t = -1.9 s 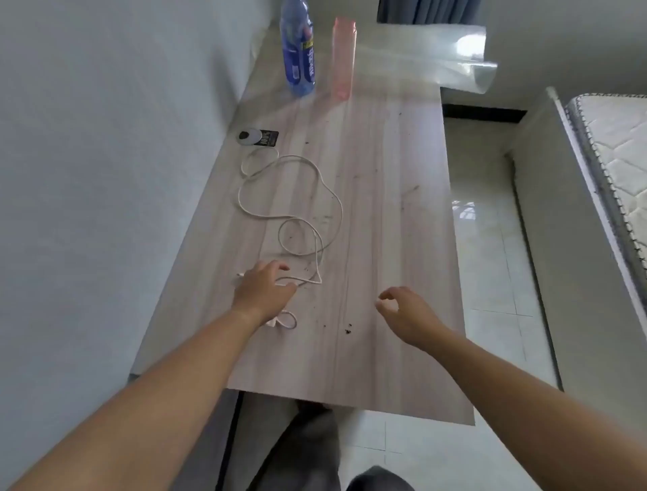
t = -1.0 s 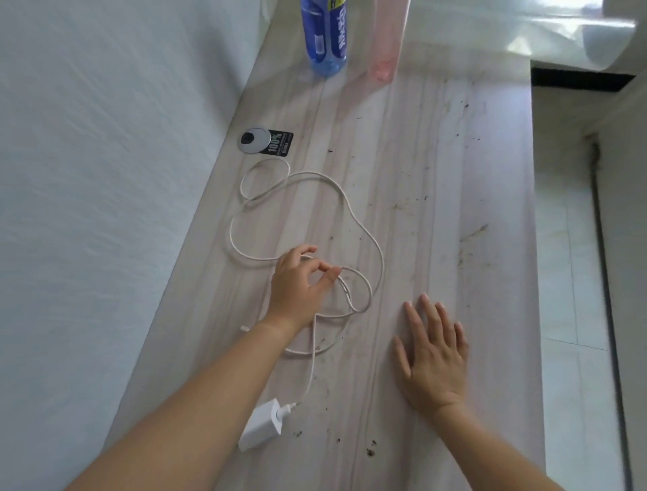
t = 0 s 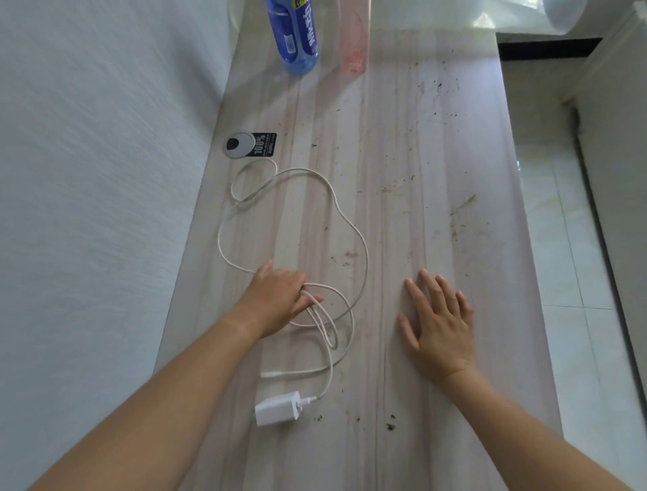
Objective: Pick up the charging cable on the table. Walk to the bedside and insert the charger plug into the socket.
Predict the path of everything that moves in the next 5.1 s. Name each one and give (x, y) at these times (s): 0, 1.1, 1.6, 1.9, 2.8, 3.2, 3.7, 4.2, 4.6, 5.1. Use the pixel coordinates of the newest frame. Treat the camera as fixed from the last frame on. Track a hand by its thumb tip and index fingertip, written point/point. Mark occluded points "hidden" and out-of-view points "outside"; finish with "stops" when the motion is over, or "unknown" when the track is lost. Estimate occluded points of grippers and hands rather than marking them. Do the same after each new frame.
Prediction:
white charging cable with plug: (306, 292) (296, 367) (375, 430) outside hidden hidden hidden hidden hidden hidden
left hand: (318, 295)/(298, 292) (301, 344)/(339, 356) (411, 419)/(387, 441) outside unknown
right hand: (402, 315)/(410, 282) (427, 411)/(440, 375) outside/(520, 473) outside unknown

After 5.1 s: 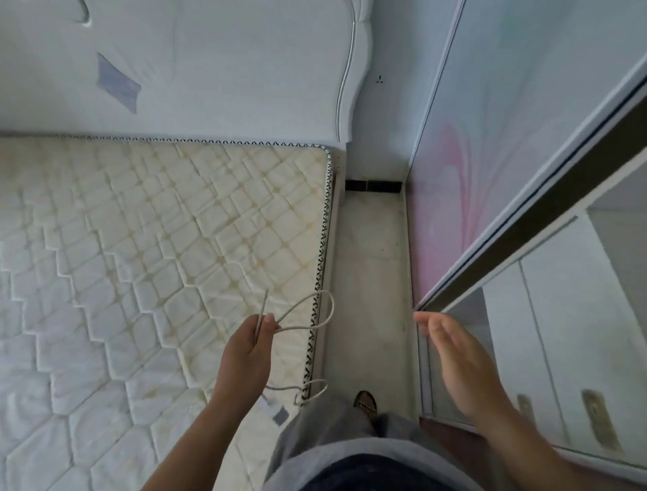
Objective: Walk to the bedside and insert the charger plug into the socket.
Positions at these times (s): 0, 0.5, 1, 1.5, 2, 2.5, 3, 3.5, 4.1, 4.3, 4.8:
white charging cable with plug: (277, 329) (303, 144) (320, 76) (308, 85) (285, 138) (279, 167) (281, 171) (294, 152) (349, 118) (358, 116) (364, 122)
left hand: (267, 314)/(275, 334) (297, 129)/(303, 149) (315, 70)/(321, 76) (307, 79)/(310, 82) (276, 125)/(278, 126) (267, 153)/(268, 158) (271, 158)/(272, 164) (279, 153)/(273, 160) (341, 105)/(340, 105) (340, 87)/(337, 87) (349, 41)/(344, 37)
right hand: (434, 318)/(412, 314) (401, 135)/(388, 144) (381, 60)/(372, 69) (346, 88)/(342, 94) (308, 135)/(308, 139) (292, 158)/(293, 158) (295, 170)/(297, 164) (316, 142)/(319, 135) (373, 102)/(374, 94) (382, 90)/(386, 83) (382, 87)/(385, 91)

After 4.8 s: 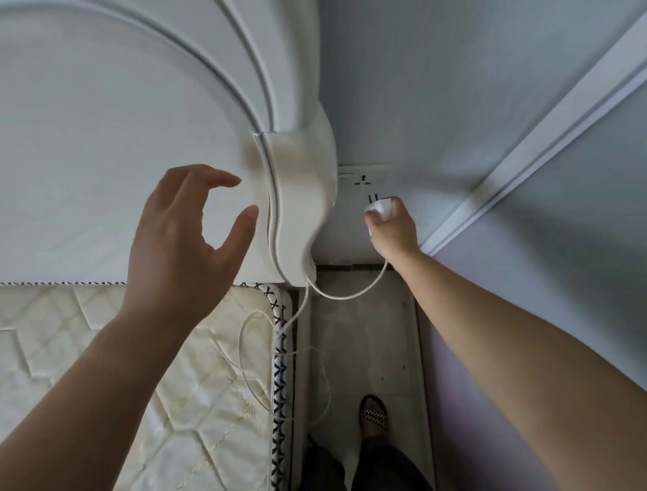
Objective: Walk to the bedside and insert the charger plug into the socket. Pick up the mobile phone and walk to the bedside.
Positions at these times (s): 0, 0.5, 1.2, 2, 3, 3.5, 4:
white charging cable with plug: (334, 298) (370, 272) (349, 273) (349, 270) (369, 291) (305, 295) (321, 302)
left hand: (246, 206)/(231, 181) (248, 193)/(204, 141) (256, 191)/(203, 134) (252, 188)/(204, 135) (352, 344)/(351, 337) (279, 318)/(296, 294) (282, 426)/(292, 367)
right hand: (370, 209)/(377, 207) (353, 199)/(365, 197) (357, 194)/(363, 193) (356, 196)/(369, 190) (364, 267)/(358, 258) (277, 398)/(277, 339) (309, 329)/(288, 339)

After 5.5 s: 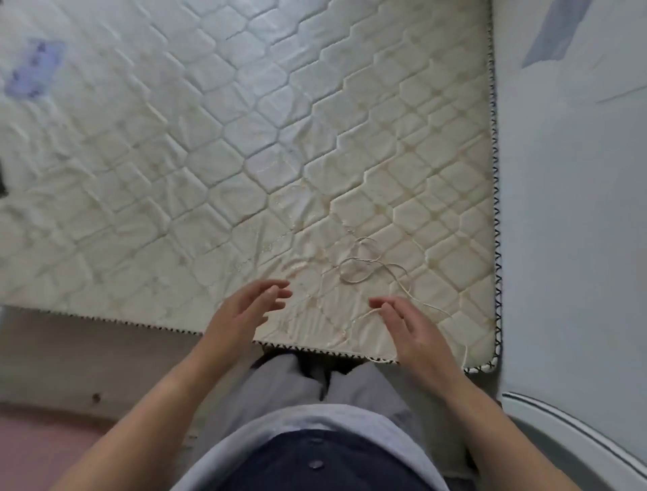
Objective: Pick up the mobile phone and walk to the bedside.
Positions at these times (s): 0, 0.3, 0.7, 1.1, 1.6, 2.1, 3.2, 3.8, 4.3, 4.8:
black smartphone with charm: hidden outside outside outside outside outside (11, 222) outside outside outside
left hand: (280, 285)/(293, 284) (117, 372)/(146, 355) outside outside outside outside outside outside outside (124, 380)/(132, 387)
right hand: (381, 304)/(364, 301) (231, 305)/(222, 310) outside outside outside outside outside/(13, 209) outside outside outside

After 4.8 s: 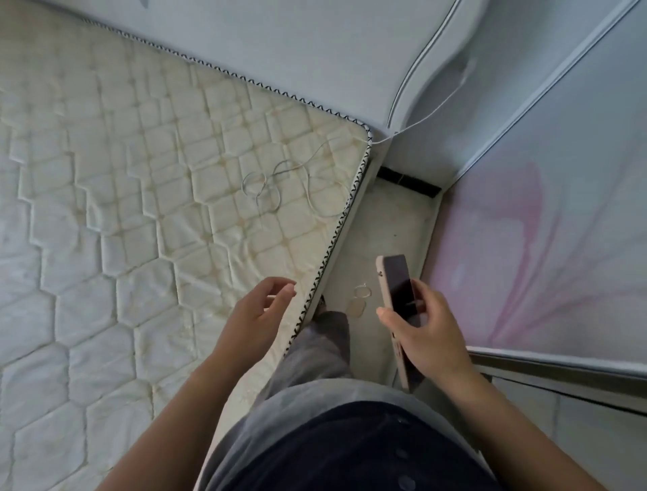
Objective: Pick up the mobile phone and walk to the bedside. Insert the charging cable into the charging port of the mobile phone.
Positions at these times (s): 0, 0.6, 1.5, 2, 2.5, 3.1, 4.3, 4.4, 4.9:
black smartphone with charm: (401, 316) (446, 132) (348, 149) (299, 138) (303, 145) (297, 150) (304, 144) (305, 148) (299, 154)
left hand: (291, 285)/(300, 287) (351, 112)/(357, 117) (314, 147)/(313, 142) (280, 152)/(281, 140) (311, 164)/(321, 143) (306, 167)/(315, 144) (318, 151)/(313, 132) (322, 139)/(308, 129) (309, 160)/(295, 131)
right hand: (379, 310)/(391, 289) (424, 131)/(438, 112) (337, 145)/(350, 137) (292, 143)/(300, 133) (315, 177)/(319, 175) (322, 158)/(322, 158) (328, 157)/(328, 161) (331, 157)/(330, 160) (324, 160)/(324, 164)

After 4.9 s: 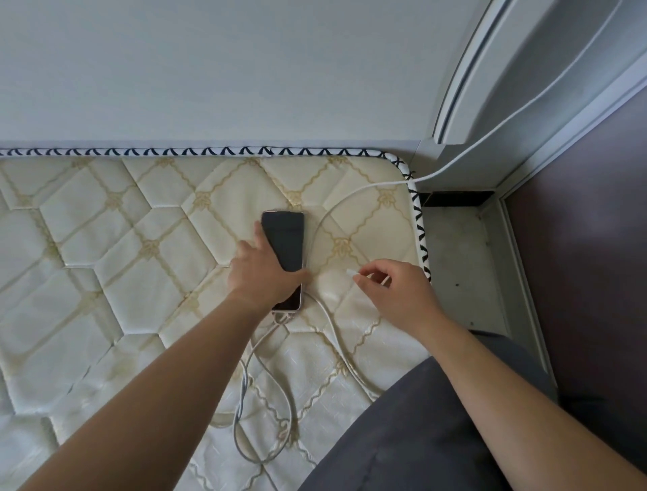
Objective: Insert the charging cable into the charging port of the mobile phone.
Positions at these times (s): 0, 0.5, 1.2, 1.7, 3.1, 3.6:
white charging cable with plug: (316, 302) (320, 299) (321, 300) (326, 307) (335, 318) (336, 319)
black smartphone with charm: (283, 261) (268, 264) (281, 269) (285, 275) (283, 281) (282, 283)
left hand: (310, 271)/(256, 222) (282, 328)/(307, 264) (311, 299)/(312, 236) (320, 313)/(315, 247) (263, 307)/(233, 258) (266, 308)/(239, 262)
right hand: (354, 274)/(356, 279) (352, 278)/(352, 282) (334, 274)/(331, 283) (336, 281)/(339, 295) (350, 303)/(346, 293) (349, 303)/(348, 299)

